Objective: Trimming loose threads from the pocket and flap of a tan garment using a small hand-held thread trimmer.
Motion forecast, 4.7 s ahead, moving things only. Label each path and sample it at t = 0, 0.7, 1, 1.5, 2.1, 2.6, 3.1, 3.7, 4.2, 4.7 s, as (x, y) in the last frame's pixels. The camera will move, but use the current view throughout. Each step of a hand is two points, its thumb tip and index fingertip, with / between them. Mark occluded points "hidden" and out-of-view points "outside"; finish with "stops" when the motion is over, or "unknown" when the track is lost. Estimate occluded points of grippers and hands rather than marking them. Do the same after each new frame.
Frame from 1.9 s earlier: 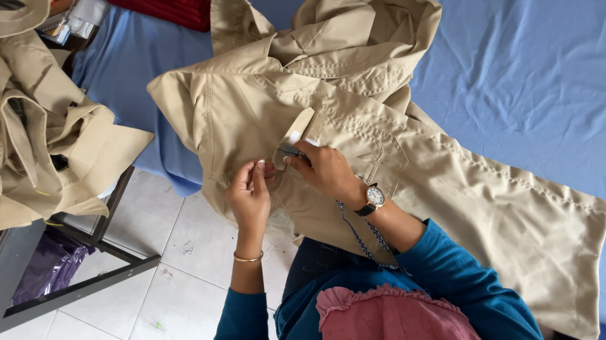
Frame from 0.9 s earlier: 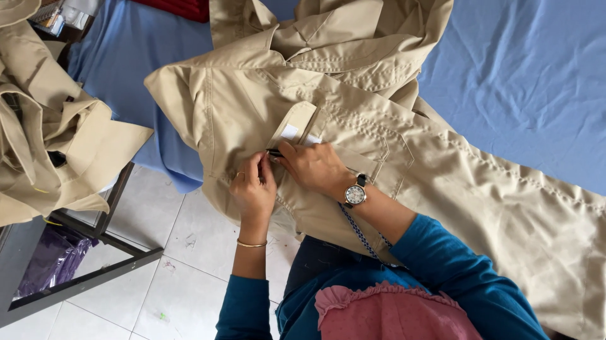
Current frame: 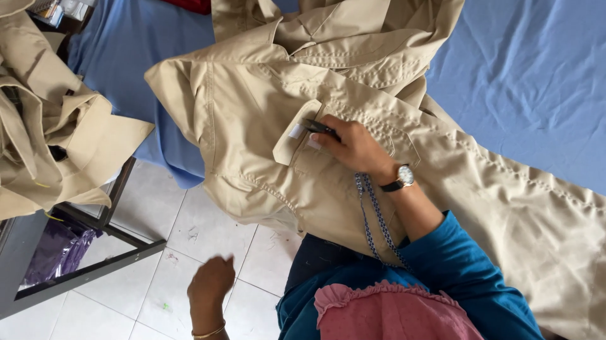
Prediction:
black thread snips with blue lanyard: (318, 127) (378, 148) (377, 150) (343, 162) (304, 171) (321, 161) (319, 167) (320, 166) (313, 174) (307, 175)
tan garment with flap pocket: (354, 119) (354, 119) (357, 134) (359, 138) (355, 138) (359, 142) stops
left hand: (229, 252)/(227, 269) (303, 163)/(300, 162) (287, 167)/(289, 172) (269, 167)/(278, 174) (270, 168)/(278, 175) (288, 175)/(288, 174) (299, 175)/(296, 178) (307, 178)/(302, 177) (290, 179)/(291, 180) (296, 182)/(295, 186)
right hand: (314, 140)/(316, 137) (370, 151)/(371, 156) (368, 152)/(370, 154) (338, 173)/(346, 162) (304, 176)/(318, 175) (320, 171)/(332, 170) (319, 173)/(328, 169) (320, 174)/(329, 169) (314, 180)/(322, 175) (311, 180)/(314, 173)

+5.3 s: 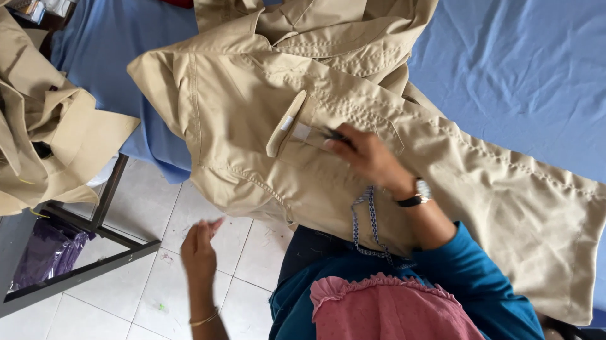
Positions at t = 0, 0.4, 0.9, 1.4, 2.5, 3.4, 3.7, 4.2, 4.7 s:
black thread snips with blue lanyard: (337, 137) (368, 130) (375, 154) (331, 178) (386, 165) (433, 154) (431, 155) (427, 158) (412, 159)
left hand: (209, 228)/(216, 230) (279, 204)/(266, 193) (319, 180)/(321, 183) (316, 183)/(317, 185) (279, 206)/(282, 207) (356, 174)/(358, 175) (341, 175)/(342, 181) (346, 228)/(346, 227) (316, 109)/(304, 104)
right hand: (328, 149)/(328, 146) (364, 136)/(362, 144) (368, 159)/(374, 157) (333, 183)/(337, 175) (374, 172)/(378, 167) (425, 155)/(422, 165) (422, 156)/(421, 167) (416, 160)/(419, 169) (400, 163)/(406, 157)

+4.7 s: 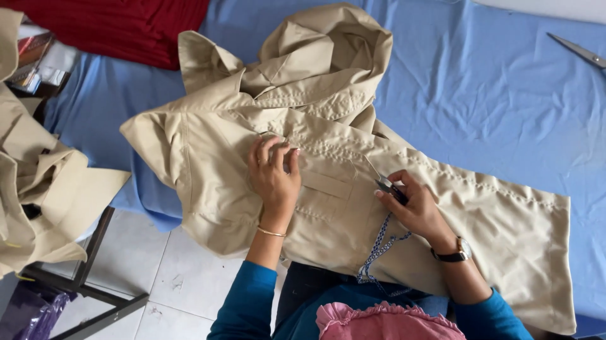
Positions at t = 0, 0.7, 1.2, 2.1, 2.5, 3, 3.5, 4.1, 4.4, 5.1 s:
black thread snips with blue lanyard: (391, 189) (321, 140) (326, 145) (309, 155) (309, 154) (309, 155) (310, 155) (311, 149) (323, 146) (322, 142)
tan garment with flap pocket: (322, 165) (314, 169) stops
left hand: (299, 151)/(287, 148) (301, 159)/(281, 144) (302, 155)/(293, 154) (294, 165)/(289, 159) (293, 165)/(288, 159) (293, 164)/(289, 159) (292, 164)/(289, 159) (292, 165)/(290, 161) (299, 159)/(277, 152) (302, 159)/(287, 150)
right hand: (380, 193)/(385, 187) (309, 146)/(317, 130) (313, 149)/(319, 134) (302, 160)/(309, 146) (302, 158)/(308, 147) (301, 159)/(308, 148) (302, 158)/(308, 147) (294, 160)/(302, 128) (303, 143)/(303, 148) (307, 144)/(306, 149)

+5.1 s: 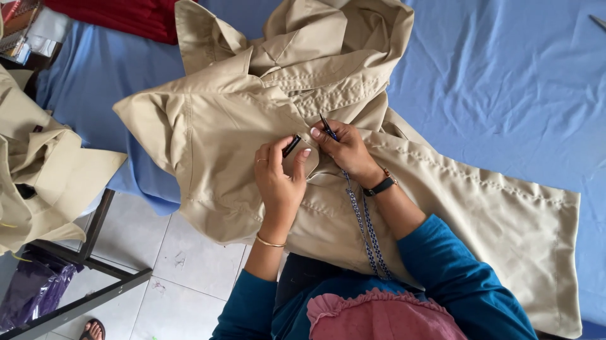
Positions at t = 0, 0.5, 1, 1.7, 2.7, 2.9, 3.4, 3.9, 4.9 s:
black thread snips with blue lanyard: (329, 129) (316, 143) (309, 146) (308, 149) (311, 148) (311, 148) (322, 148) (327, 142) (331, 143)
left hand: (306, 148)/(291, 137) (285, 142)/(286, 141) (283, 145)/(288, 144) (284, 146)/(292, 146) (284, 147)/(289, 148) (283, 147)/(288, 147) (283, 146)/(289, 148) (319, 166)/(288, 138) (300, 163)/(293, 148)
right hand: (313, 131)/(312, 137) (308, 147)/(316, 136) (301, 151)/(311, 138) (300, 152)/(306, 145) (301, 150)/(310, 142) (300, 151)/(310, 141) (303, 144)/(309, 142) stops

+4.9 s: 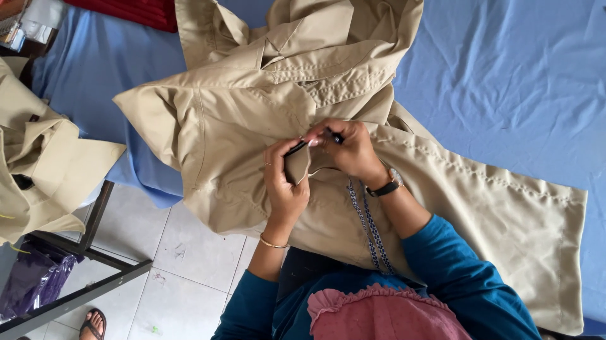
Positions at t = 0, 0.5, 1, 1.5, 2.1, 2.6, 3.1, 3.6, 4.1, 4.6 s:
black thread snips with blue lanyard: (335, 137) (348, 130) (322, 164) (334, 170) (312, 169) (322, 155) (324, 158) (324, 160) (311, 166) (313, 167)
tan garment with flap pocket: (322, 160) (322, 157) (321, 152) (327, 149) (321, 144) (314, 146) (311, 148) (312, 150) (311, 148) (316, 146)
left hand: (303, 158)/(296, 142) (304, 155)/(294, 139) (287, 159)/(281, 160) (252, 140)/(257, 153) (258, 145)/(261, 162) (261, 146)/(265, 148) (280, 175)/(276, 168) (292, 164)/(286, 167) stops
right hand: (310, 137)/(307, 136) (319, 130)/(330, 138) (309, 166)/(322, 137) (338, 170)/(312, 138) (309, 173)/(299, 159) (304, 162)/(317, 150) (305, 164)/(316, 148) (305, 167)/(315, 151) (303, 174)/(315, 160) (308, 174)/(319, 162)

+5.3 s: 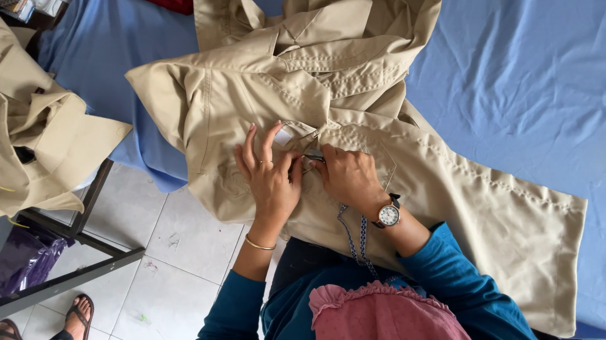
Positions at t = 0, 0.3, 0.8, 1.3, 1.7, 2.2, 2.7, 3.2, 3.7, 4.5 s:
black thread snips with blue lanyard: (315, 158) (316, 157) (314, 155) (315, 168) (316, 175) (315, 185) (314, 184) (315, 184) (301, 172) (295, 172)
left hand: (304, 157)/(297, 156) (305, 154)/(297, 155) (303, 156)/(300, 161) (276, 224)/(275, 224) (282, 170)/(273, 175) (279, 173)/(272, 168) (276, 164)/(279, 170) (281, 169)/(278, 168) stops
right hand: (315, 164)/(328, 158) (315, 163)/(329, 158) (316, 159)/(330, 162) (305, 175)/(303, 159) (305, 180)/(299, 169) (311, 189)/(300, 181) (311, 188)/(299, 178) (307, 189)/(299, 179) (294, 178)/(301, 170) (294, 176)/(299, 172)

